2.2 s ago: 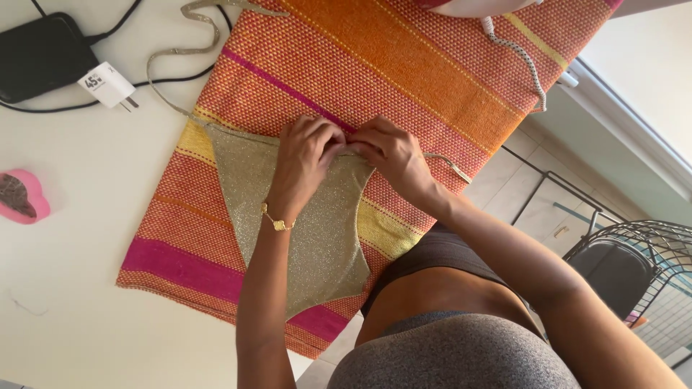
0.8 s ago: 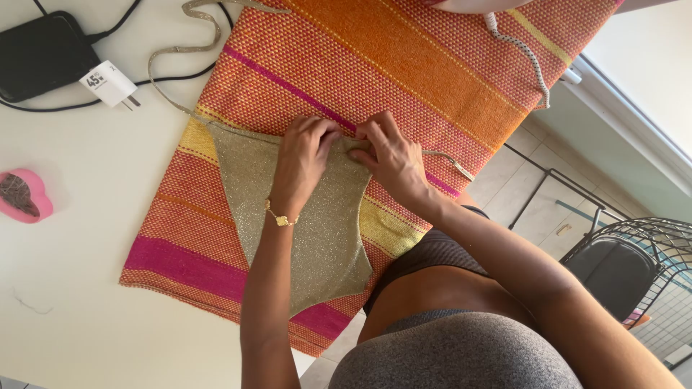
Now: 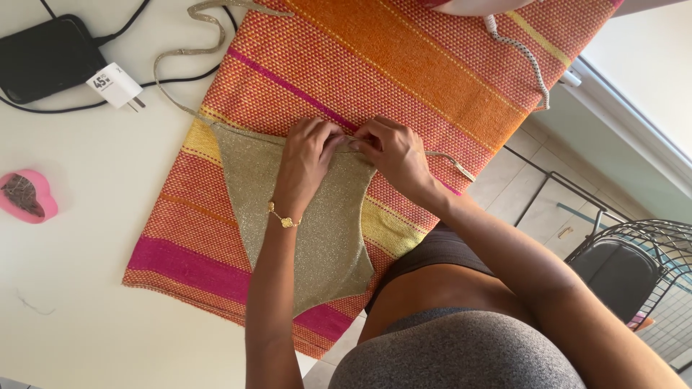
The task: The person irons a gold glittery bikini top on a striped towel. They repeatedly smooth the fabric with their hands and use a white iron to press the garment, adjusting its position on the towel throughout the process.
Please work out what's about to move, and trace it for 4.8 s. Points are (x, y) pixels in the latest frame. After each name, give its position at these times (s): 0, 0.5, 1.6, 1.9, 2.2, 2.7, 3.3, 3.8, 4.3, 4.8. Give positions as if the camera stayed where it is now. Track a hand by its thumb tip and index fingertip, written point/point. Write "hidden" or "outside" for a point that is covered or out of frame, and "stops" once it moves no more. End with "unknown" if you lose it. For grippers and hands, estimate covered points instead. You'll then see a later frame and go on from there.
gold glittery bikini top: (308, 215) (317, 215) (301, 212) (301, 212) (297, 215) (297, 215) (282, 215) (316, 220) (313, 219) (305, 218)
white and magenta iron: (476, 5) (476, 5) (476, 5) (476, 5) outside (447, 148) (427, 144) (427, 143) (412, 140) (412, 136)
left hand: (341, 140)/(340, 136) (349, 141)/(342, 137) (354, 162)/(365, 144) (350, 163)/(362, 144) (352, 162)/(361, 146) (351, 169)/(362, 151) (321, 148)/(322, 139) (321, 153)/(323, 145) (320, 151)/(316, 146) (314, 147)/(303, 151)
right hand: (357, 147)/(356, 139) (367, 143)/(371, 137) (379, 143)/(379, 129) (503, 23)/outside outside (432, 178)/(453, 152) (408, 173)/(428, 150) (412, 172)/(428, 148) (395, 172)/(410, 144) (396, 171)/(409, 145)

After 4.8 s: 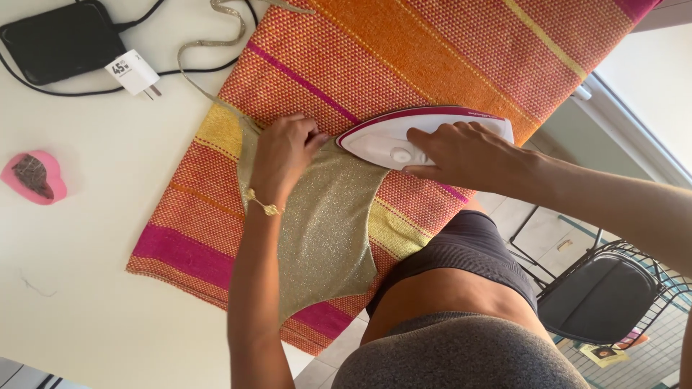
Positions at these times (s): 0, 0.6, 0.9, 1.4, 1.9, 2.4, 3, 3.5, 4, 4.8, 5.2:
gold glittery bikini top: (311, 214) (309, 217) (309, 218) (309, 221) stops
white and magenta iron: (424, 138) (424, 139) (424, 139) (413, 134) (411, 132) (407, 133) (400, 134) (401, 132) (370, 129) (373, 127) (449, 106)
left hand: (325, 144)/(313, 147) (316, 153)/(316, 144) (316, 153)/(312, 145) (315, 146)/(306, 143) (303, 149)/(288, 144) (297, 148)/(287, 145) (295, 147)/(285, 146) (265, 138)/(251, 142) (261, 147)/(254, 152) stops
right hand: (407, 171)/(420, 146) (409, 174)/(425, 151) (408, 171)/(423, 146) (398, 169)/(400, 138) (398, 162)/(398, 132) (390, 166)/(397, 138) (385, 171)/(392, 140) (380, 171)/(391, 140) (353, 164)/(362, 136) (352, 163)/(360, 129) (431, 130)/(447, 98)

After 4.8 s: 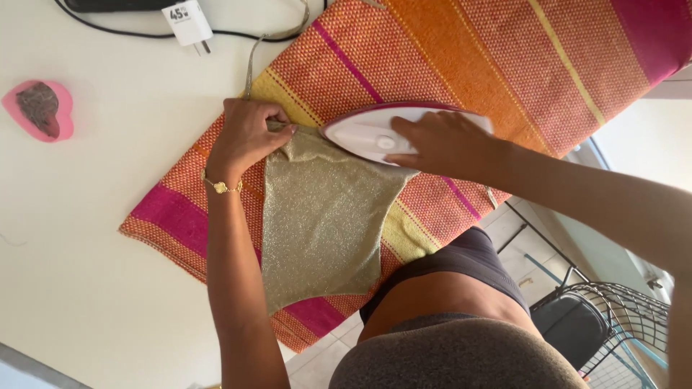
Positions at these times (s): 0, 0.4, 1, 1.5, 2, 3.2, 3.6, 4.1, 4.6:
gold glittery bikini top: (318, 214) (321, 216) (323, 213) (313, 199) (332, 198) (334, 200) (329, 202) (327, 199) (323, 204)
white and magenta iron: (409, 134) (482, 130) (526, 97) (526, 97) (526, 97) (434, 150) (404, 146) (400, 143) (387, 141)
left hand: (297, 129)/(287, 133) (298, 134)/(292, 133) (289, 137)/(281, 125) (376, 138)/(376, 125) (422, 177)/(423, 149) (318, 84)/(293, 81) (304, 86)/(296, 80) (304, 83)/(295, 80) (296, 77)/(296, 77)
right hand: (389, 163)/(398, 133) (468, 147)/(484, 121) (399, 164)/(409, 146) (428, 162)/(441, 154) (442, 157)/(451, 153) (421, 168)/(438, 147) (391, 164)/(417, 146) (377, 160)/(409, 146) (365, 152)/(399, 144)

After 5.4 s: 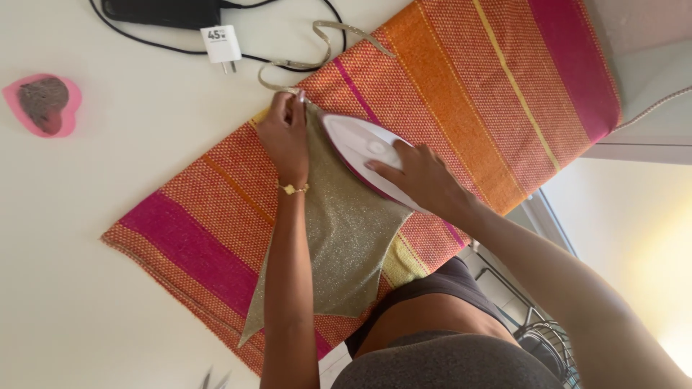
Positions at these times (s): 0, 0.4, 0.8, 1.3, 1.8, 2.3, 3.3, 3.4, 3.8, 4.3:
gold glittery bikini top: (324, 216) (325, 216) (324, 215) (324, 214) (326, 216) (329, 218) (330, 215) (330, 216) (331, 212) (346, 219)
white and magenta iron: (378, 158) (375, 155) (386, 165) (395, 171) (419, 189) (396, 176) (383, 165) (400, 180) (453, 207) (520, 157)
left hand: (303, 93)/(304, 99) (298, 94)/(301, 98) (295, 95)/(299, 94) (299, 94)/(299, 93) (298, 95)/(297, 93) (297, 95)/(297, 93) (299, 93)/(297, 95) (295, 95)/(297, 95) (292, 97)/(292, 94) (302, 129)/(288, 115)
right hand: (366, 165)/(392, 160) (364, 161)/(389, 157) (376, 168)/(399, 161) (389, 182)/(411, 176) (409, 199)/(430, 192) (391, 188)/(412, 177) (377, 168)/(400, 162) (389, 185)/(411, 177) (447, 217)/(466, 216) (513, 157)/(535, 148)

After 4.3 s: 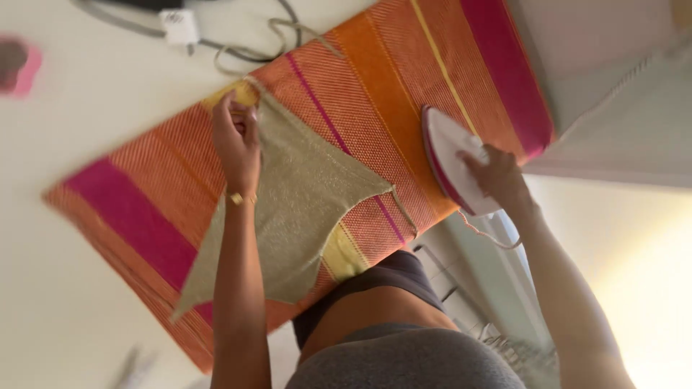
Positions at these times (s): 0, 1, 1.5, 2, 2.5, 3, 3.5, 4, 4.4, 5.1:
gold glittery bikini top: (288, 201) (282, 217) (287, 212) outside (254, 156) (275, 169) (278, 173) (283, 195) (285, 199) (286, 204)
white and magenta iron: (460, 162) (485, 128) stops
left hand: (251, 111)/(238, 96) (296, 296)/(294, 277) (291, 291)/(281, 279) outside (317, 109)/(315, 80) (293, 286)/(285, 269) (256, 268)/(256, 266) (328, 242)/(329, 238) (332, 240)/(332, 241) (332, 235)/(330, 239)
right hand: (452, 161)/(474, 156) (410, 188)/(408, 184) (394, 195)/(385, 187) (351, 335)/(339, 329) (399, 213)/(396, 211) (438, 225)/(438, 200) (375, 214)/(377, 198) (343, 235)/(343, 229) stops

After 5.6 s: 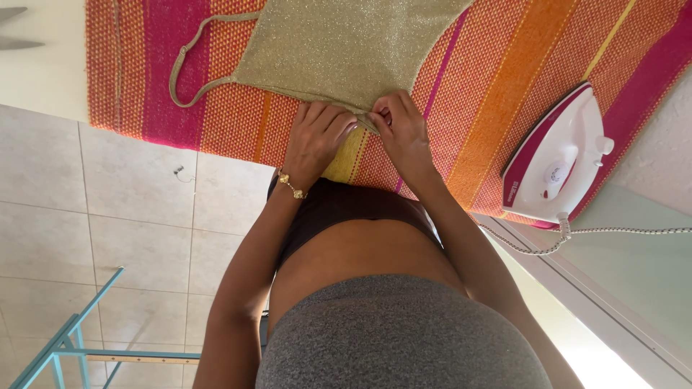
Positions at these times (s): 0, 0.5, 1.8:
right hand: (372, 114)/(377, 113) (372, 114)/(377, 113) (375, 134)/(371, 130)

